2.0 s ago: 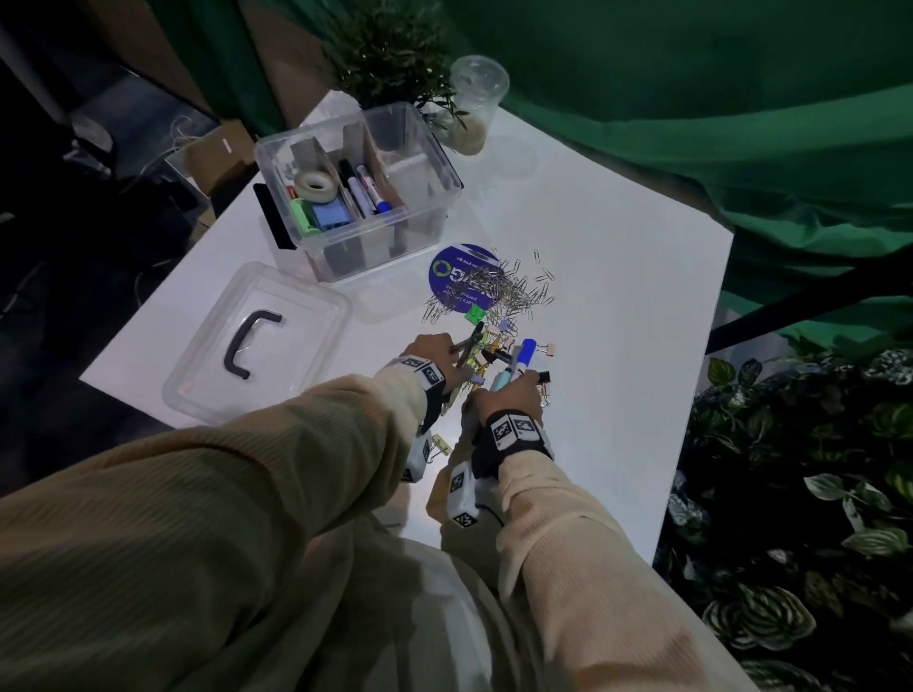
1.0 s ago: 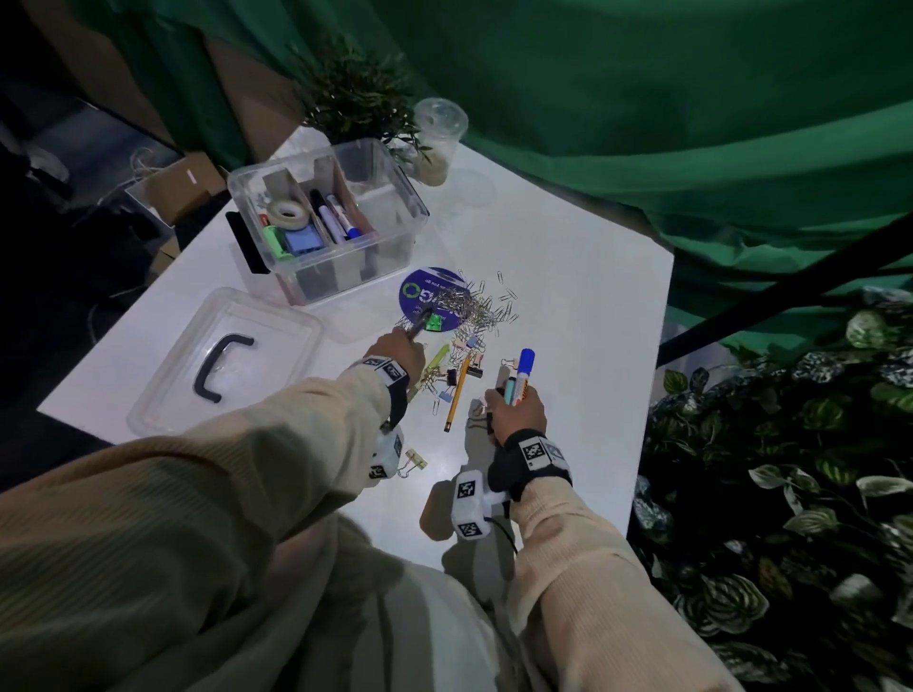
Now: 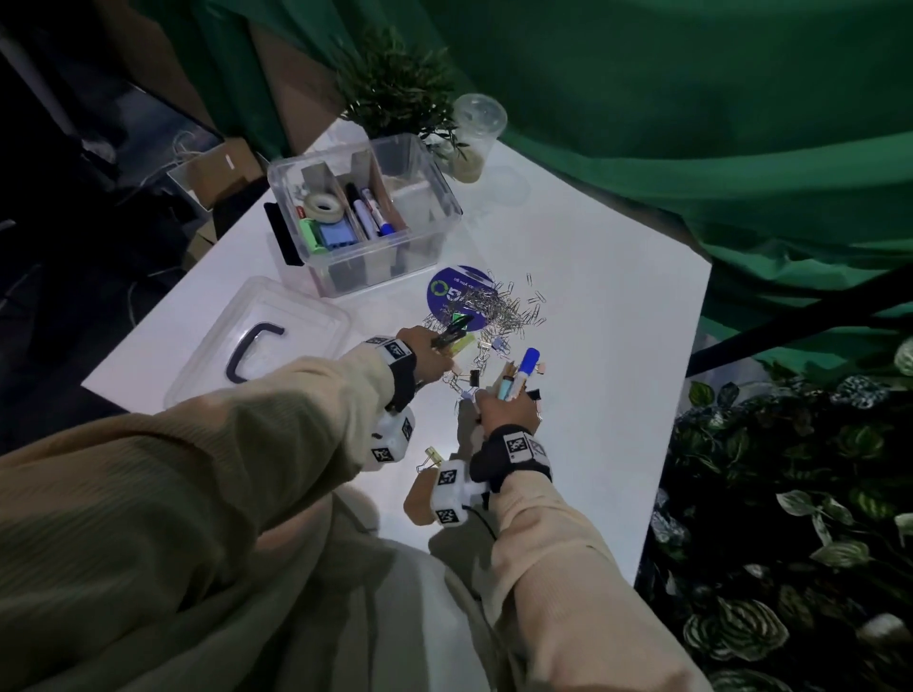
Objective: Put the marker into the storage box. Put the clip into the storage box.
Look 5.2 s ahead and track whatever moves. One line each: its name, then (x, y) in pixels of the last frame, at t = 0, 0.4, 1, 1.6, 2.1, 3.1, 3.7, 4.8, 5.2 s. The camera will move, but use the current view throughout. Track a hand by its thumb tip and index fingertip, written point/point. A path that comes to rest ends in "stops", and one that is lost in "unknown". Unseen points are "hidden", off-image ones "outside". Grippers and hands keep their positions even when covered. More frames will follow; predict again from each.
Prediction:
blue-capped marker and pen bunch: (522, 374) (523, 311) (427, 157) (347, 182) (365, 199) (378, 208) (362, 219) stops
black marker: (452, 331) (414, 217) hidden hidden hidden hidden hidden hidden hidden
yellow pencil: (501, 380) (491, 316) (424, 242) (362, 175) (369, 203) stops
yellow-green pen: (459, 345) (425, 233) hidden hidden hidden (359, 190) stops
left hand: (453, 365)/(444, 368) (409, 252)/(406, 267) (382, 174)/(381, 181) (308, 162)/(300, 157) (339, 188)/(351, 189) (372, 225)/(380, 218) (423, 322)/(415, 314) (397, 393)/(393, 379) (400, 398)/(389, 383)
right hand: (478, 392)/(489, 393) (480, 338)/(484, 326) (415, 202)/(409, 195) (348, 190)/(369, 193) (436, 235)/(417, 216) (436, 291)/(441, 260) (429, 402)/(436, 403) (453, 385)/(455, 379) (484, 403)/(493, 404)

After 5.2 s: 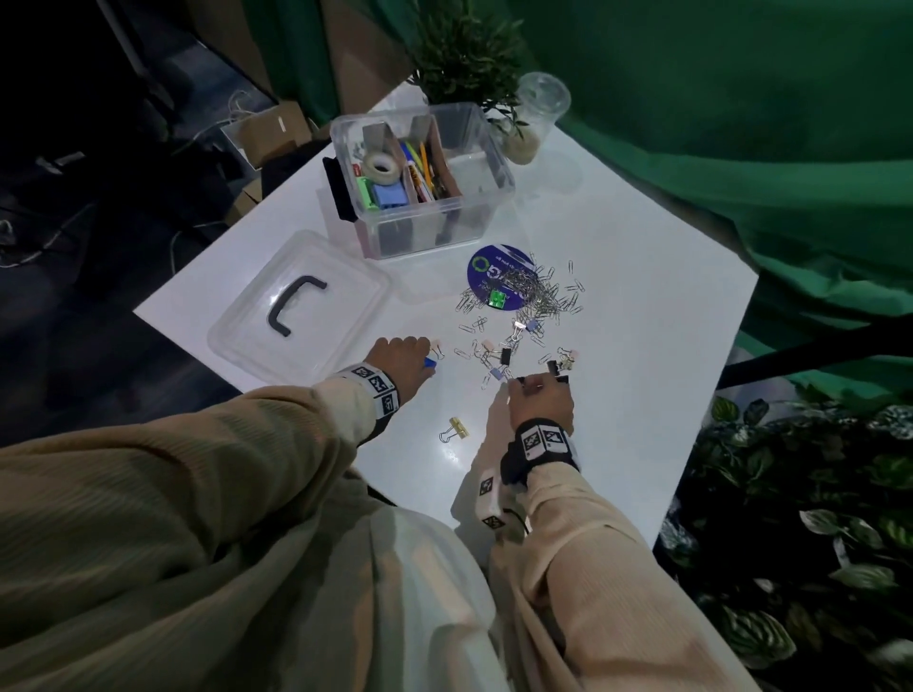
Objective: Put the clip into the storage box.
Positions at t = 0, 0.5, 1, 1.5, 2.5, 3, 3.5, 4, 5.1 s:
clear storage box: (421, 178) (421, 178) (421, 178) (421, 178) (415, 195) (423, 208) (410, 203) stops
green sharpener: (496, 298) (496, 298) (461, 244) (417, 176) hidden hidden hidden hidden hidden
green and blue sharpener pair: (428, 362) (416, 354) (366, 216) (376, 174) hidden hidden hidden hidden hidden
left hand: (432, 364)/(422, 349) (430, 353)/(412, 367) (388, 207)/(376, 225) (384, 179)/(374, 165) (354, 127)/(342, 131) (435, 151)/(443, 143) (424, 335)/(438, 293) (440, 357)/(444, 332) (476, 428)/(459, 406)
right hand: (513, 380)/(521, 383) (503, 319)/(508, 313) (486, 302)/(487, 283) (406, 180)/(414, 170) (542, 334)/(547, 322) (531, 367)/(532, 368) (525, 420)/(534, 425) (530, 405)/(549, 407) (541, 398)/(527, 400)

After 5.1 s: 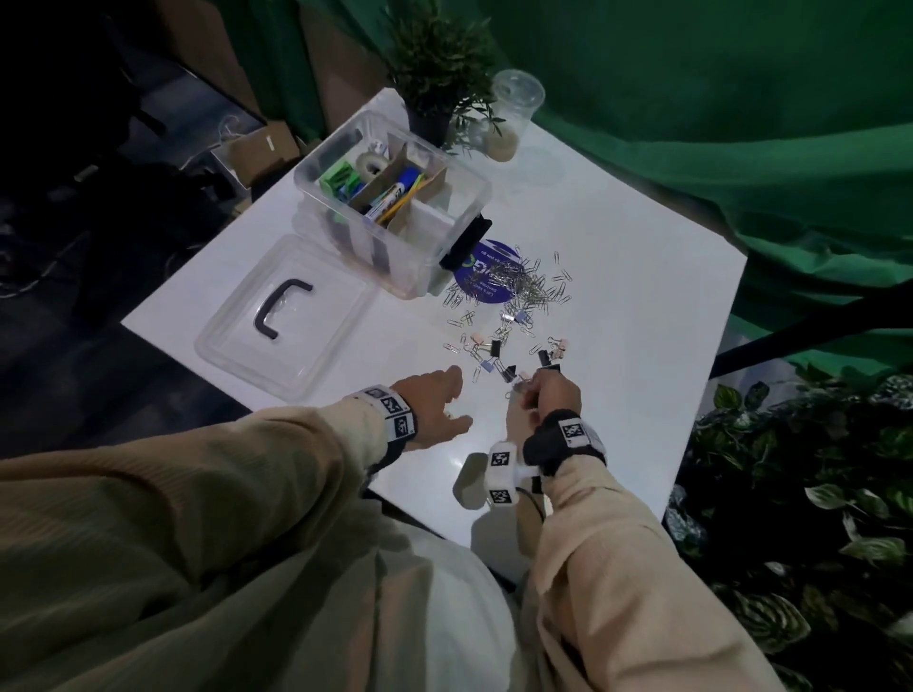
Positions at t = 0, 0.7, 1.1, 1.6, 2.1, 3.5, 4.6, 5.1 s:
bunch of black binder clips: (528, 380) (518, 372) (518, 381) (536, 390) (556, 401) (550, 399) (499, 250) (452, 226)
left hand: (467, 419)/(449, 398) (455, 392)/(439, 385) (444, 334)/(446, 357) (465, 330)/(449, 339) (479, 339)/(462, 359) (481, 344)/(481, 337) (436, 215)/(425, 215) (406, 214)/(422, 212)
right hand: (532, 386)/(518, 389) (491, 369)/(511, 372) (498, 379)/(525, 374) (534, 346)/(533, 374) (568, 364)/(563, 392) (557, 378)/(535, 378) (493, 221)/(487, 224) (444, 191)/(443, 193)

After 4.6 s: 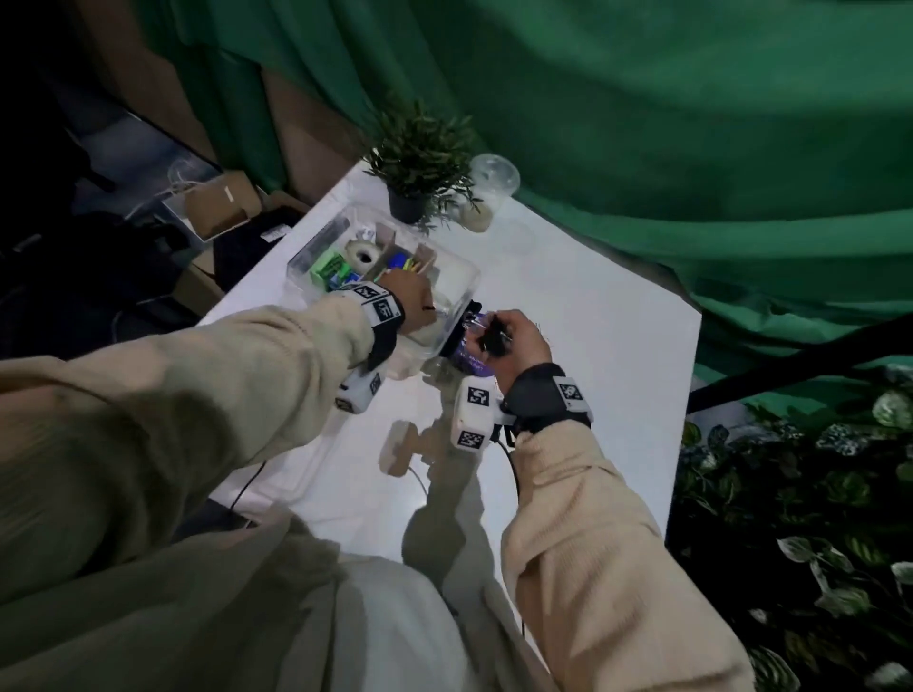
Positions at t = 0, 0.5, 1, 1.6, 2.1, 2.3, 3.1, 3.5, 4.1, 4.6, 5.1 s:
bunch of black binder clips: (494, 337) (447, 314) (429, 324) (409, 336) stops
left hand: (434, 311)/(421, 307) (404, 309)/(418, 304) (400, 285)/(416, 291) (485, 434)/(486, 423) (503, 443)/(498, 429) (500, 442)/(486, 428) (493, 416)/(493, 417) (490, 376)/(478, 386) (506, 390)/(497, 379) (475, 384)/(490, 398) (538, 471)/(532, 451)
right hand: (491, 317)/(487, 322) (441, 288)/(443, 293) (473, 306)/(466, 291) (562, 454)/(560, 454) (533, 426)/(535, 419) (537, 424)/(536, 420) (556, 397)/(568, 398) (550, 409)/(546, 404) (561, 414)/(563, 407) (587, 435)/(586, 471) (554, 467)/(554, 460)

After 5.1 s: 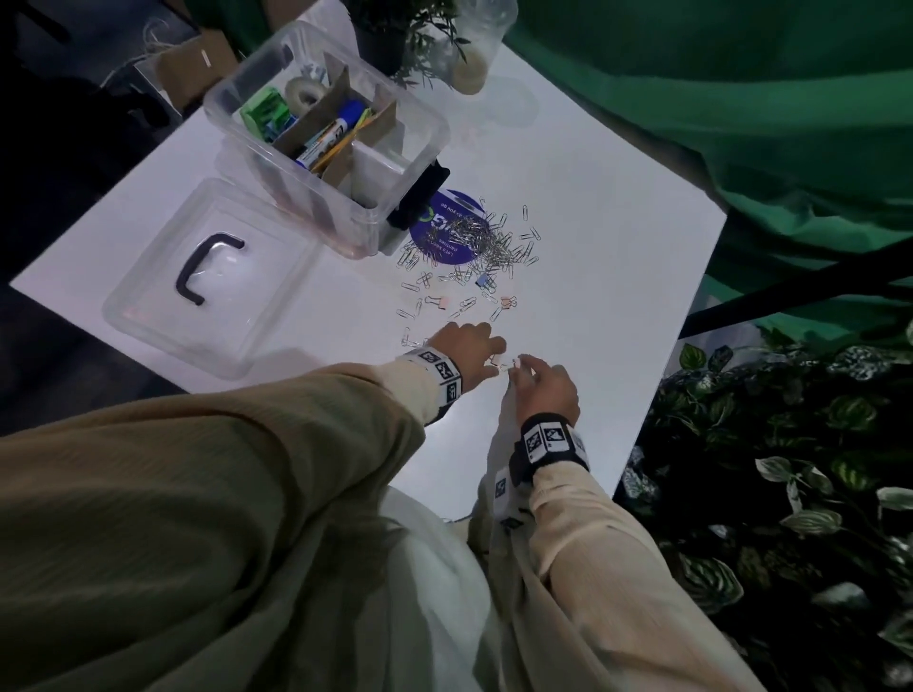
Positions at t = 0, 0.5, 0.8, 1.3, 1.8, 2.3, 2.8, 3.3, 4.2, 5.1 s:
pink binder clips: (511, 365) (525, 359) (465, 265) (397, 170) hidden hidden hidden hidden hidden hidden
blue binder clip: (485, 281) (485, 281) (485, 281) (485, 281) (485, 281) (485, 281) (485, 281) (460, 269) (401, 241) hidden
left hand: (499, 367)/(497, 347) (467, 289)/(465, 305) (393, 136)/(388, 147) (344, 145)/(381, 135) (326, 119)/(355, 128) (431, 287)/(445, 281) (440, 302)/(444, 286) (481, 268)/(473, 260) (422, 233)/(405, 253) (351, 180)/(371, 152)
right hand: (519, 365)/(522, 359) (527, 349)/(520, 353) (463, 250)/(444, 235) (426, 98)/(398, 138) (429, 75)/(397, 137) (542, 319)/(538, 306) (510, 314)/(508, 309) (527, 334)/(533, 328) (510, 296)/(488, 286) (408, 176)/(396, 153)

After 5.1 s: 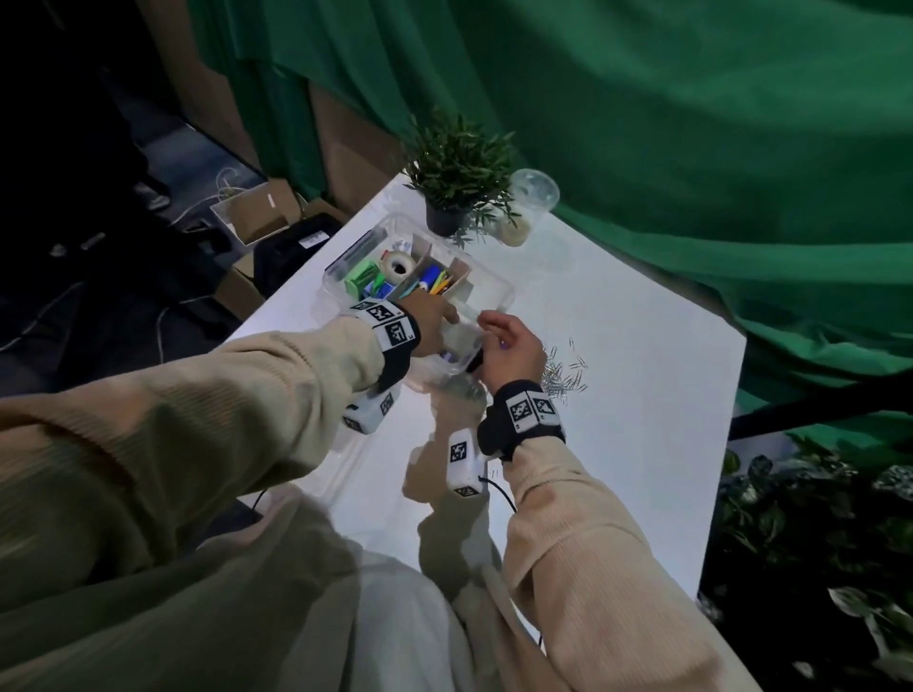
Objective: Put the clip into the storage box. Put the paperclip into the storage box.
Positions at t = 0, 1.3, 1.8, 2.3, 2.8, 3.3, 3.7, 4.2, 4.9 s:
bunch of silver paperclips: hidden hidden (518, 389) (513, 392) (497, 333) (473, 282) hidden hidden hidden
small bunch of silver paperclips: hidden hidden (548, 389) (541, 392) (542, 381) (520, 306) (481, 274) hidden hidden
left hand: (443, 339)/(456, 313) (543, 366)/(547, 351) (508, 386)/(519, 383) (512, 385)/(518, 383) (499, 338)/(501, 332) (469, 279)/(477, 275) (450, 263)/(465, 264) (457, 267)/(467, 263) (481, 410)/(491, 372)
right hand: (492, 336)/(483, 319) (571, 411)/(576, 379) (549, 408)/(543, 398) (540, 402)/(534, 396) (546, 378)/(534, 377) (525, 306)/(527, 312) (491, 265)/(487, 271) (516, 279)/(507, 266) (527, 440)/(518, 411)

